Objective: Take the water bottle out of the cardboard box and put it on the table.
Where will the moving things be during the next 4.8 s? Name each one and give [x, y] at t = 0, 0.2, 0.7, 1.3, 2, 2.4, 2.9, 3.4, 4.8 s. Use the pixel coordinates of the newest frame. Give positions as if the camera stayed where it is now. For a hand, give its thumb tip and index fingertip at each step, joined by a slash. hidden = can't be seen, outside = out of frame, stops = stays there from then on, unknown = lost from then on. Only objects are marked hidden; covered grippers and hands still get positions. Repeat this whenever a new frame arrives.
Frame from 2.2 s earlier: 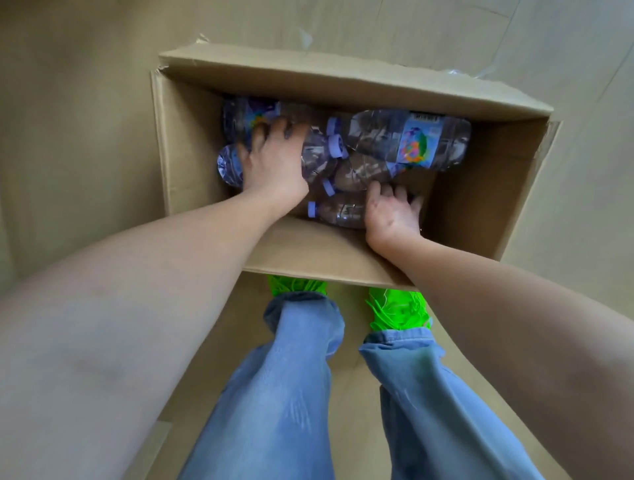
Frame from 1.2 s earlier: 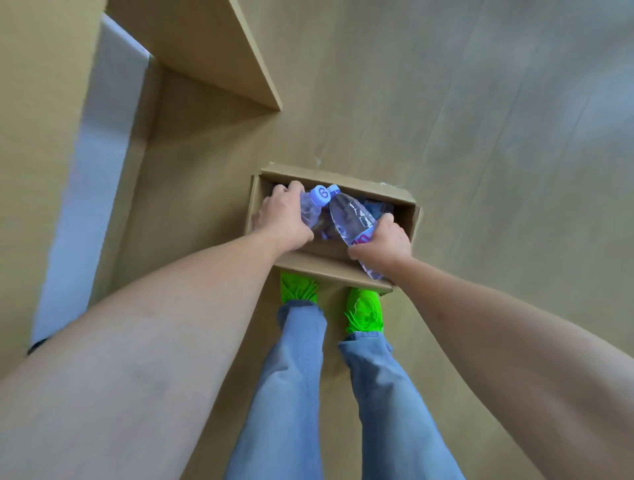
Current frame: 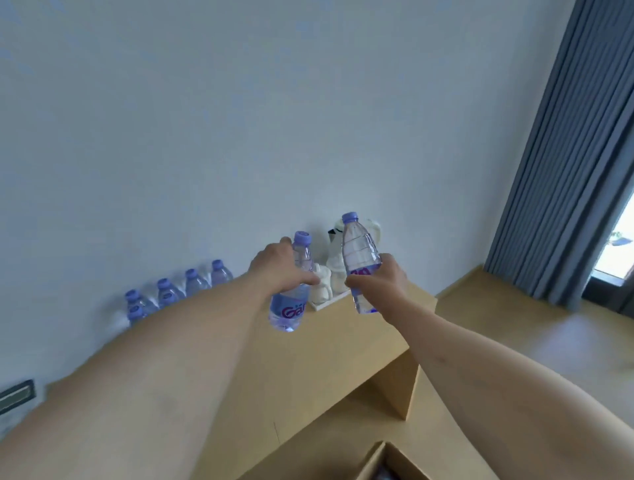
clear water bottle with purple cap: [293, 284] [241, 280] [192, 301] [202, 301] [207, 306] [206, 312] [206, 312] [206, 312] hidden
clear water bottle with purple cap: [362, 263] [316, 258] [251, 279] [240, 296] [232, 303] stops
left hand: [320, 278]/[292, 253] [264, 279]/[245, 248] [204, 303]/[194, 273] [202, 308]/[200, 286] [199, 300]/[205, 288] [199, 294]/[201, 281] [235, 284]/[230, 254] [351, 305]/[352, 268] [463, 463]/[456, 440]
right hand: [350, 283]/[367, 266] [299, 276]/[322, 257] [230, 292]/[254, 270] [230, 309]/[238, 286] [232, 311]/[234, 291] [231, 303]/[240, 274] [251, 297]/[263, 254] [359, 328]/[385, 277] outside

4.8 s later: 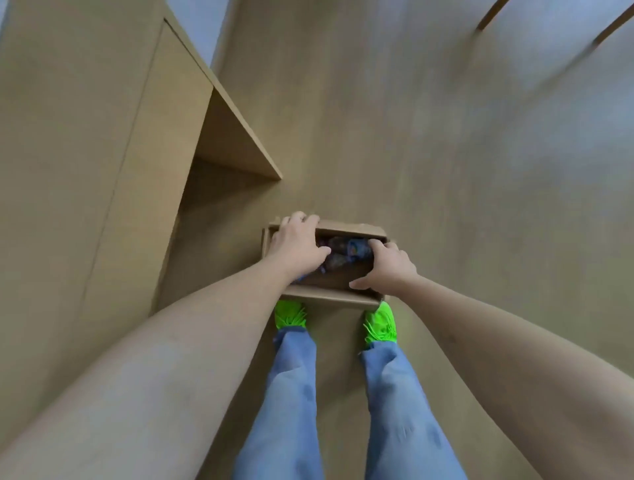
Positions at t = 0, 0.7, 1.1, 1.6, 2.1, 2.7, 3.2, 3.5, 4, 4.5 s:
clear water bottle with purple cap: hidden [305, 265] [304, 268] [312, 261] [306, 244] [156, 147] hidden hidden hidden outside
clear water bottle with purple cap: [355, 247] [355, 247] [348, 258] [347, 273] [354, 257] [321, 133] hidden hidden outside outside
left hand: [330, 247]/[317, 221] [319, 270]/[309, 255] [311, 279]/[305, 262] [316, 276]/[308, 258] [313, 259]/[302, 231] [219, 180]/[116, 87] unknown
right hand: [347, 286]/[370, 248] [331, 266]/[340, 246] [345, 263]/[343, 251] [337, 282]/[343, 265] [337, 265]/[351, 245] [260, 180]/[300, 99] unknown

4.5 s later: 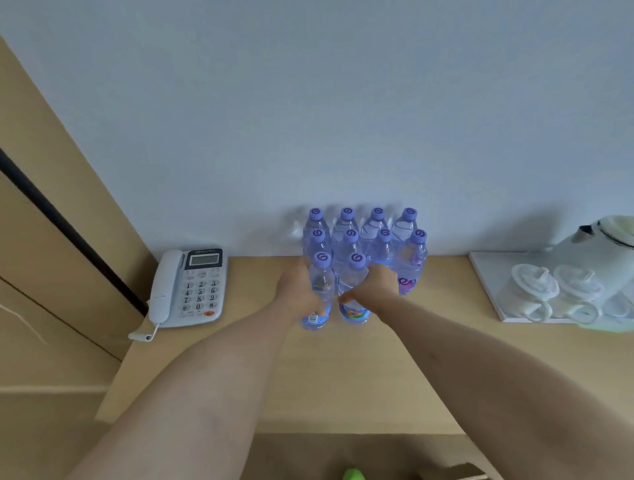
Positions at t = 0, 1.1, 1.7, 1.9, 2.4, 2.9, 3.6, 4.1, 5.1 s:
left hand: [325, 311]/[317, 274] [335, 274]/[309, 226] [494, 339]/[487, 266] [612, 413]/[610, 322] outside outside outside outside outside
right hand: [336, 301]/[360, 288] [348, 287]/[372, 254] [506, 393]/[583, 315] [600, 463]/outside outside outside outside outside outside

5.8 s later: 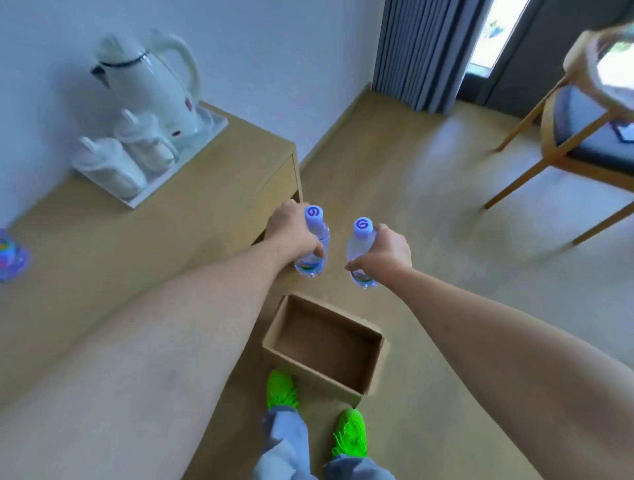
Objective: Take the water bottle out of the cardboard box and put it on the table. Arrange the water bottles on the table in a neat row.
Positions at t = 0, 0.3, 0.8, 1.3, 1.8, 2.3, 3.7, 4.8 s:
clear water bottle with purple cap: [312, 242] [254, 209] outside outside outside outside outside outside
clear water bottle with purple cap: [364, 253] [324, 199] [118, 167] outside outside outside outside outside
left hand: [327, 255]/[310, 231] [273, 222]/[240, 189] outside outside outside outside outside outside
right hand: [344, 266]/[367, 242] [290, 220]/[326, 187] [42, 212]/[88, 147] outside outside outside outside outside

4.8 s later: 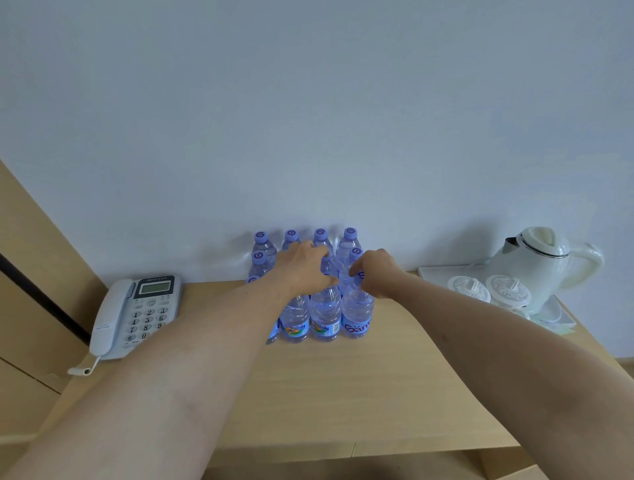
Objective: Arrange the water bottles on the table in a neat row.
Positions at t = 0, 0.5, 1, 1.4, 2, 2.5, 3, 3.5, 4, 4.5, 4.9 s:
left hand: [336, 277]/[325, 252] [312, 258]/[304, 256] [298, 258]/[288, 259] [301, 262]/[289, 261] [298, 261]/[288, 256] [292, 260]/[286, 251] [267, 266]/[260, 263] [257, 273]/[257, 262] [259, 275]/[254, 271] [263, 268]/[258, 262] [255, 266]/[250, 263]
right hand: [366, 276]/[350, 271] [324, 285]/[332, 271] [332, 278]/[325, 276] [329, 279]/[325, 277] [332, 279]/[324, 277] [310, 291]/[308, 269] [283, 288]/[292, 277] [285, 285]/[280, 277] [292, 282]/[290, 285] [289, 275]/[282, 274] [288, 275]/[281, 275]

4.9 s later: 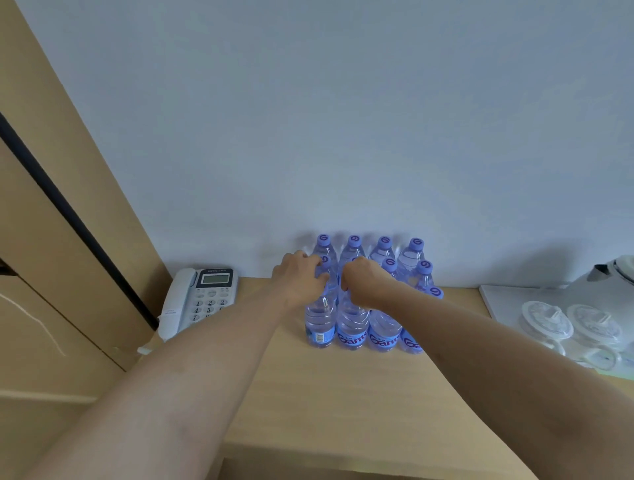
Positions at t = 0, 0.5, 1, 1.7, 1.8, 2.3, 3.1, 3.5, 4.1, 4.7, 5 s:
left hand: [324, 271]/[318, 267] [310, 266]/[307, 259] [295, 266]/[296, 255] [294, 268]/[294, 258] [294, 268]/[294, 258] [296, 263]/[296, 252] [294, 264]/[296, 253] [292, 252]/[292, 241] [296, 253]/[295, 242] stops
right hand: [356, 284]/[348, 282] [340, 305]/[333, 281] [322, 288]/[322, 289] [320, 286]/[319, 285] [311, 292]/[322, 287] [315, 289]/[317, 283] [304, 289]/[320, 282] [310, 263]/[321, 260] [322, 262]/[320, 260] [315, 264]/[324, 260] [326, 263]/[323, 257]

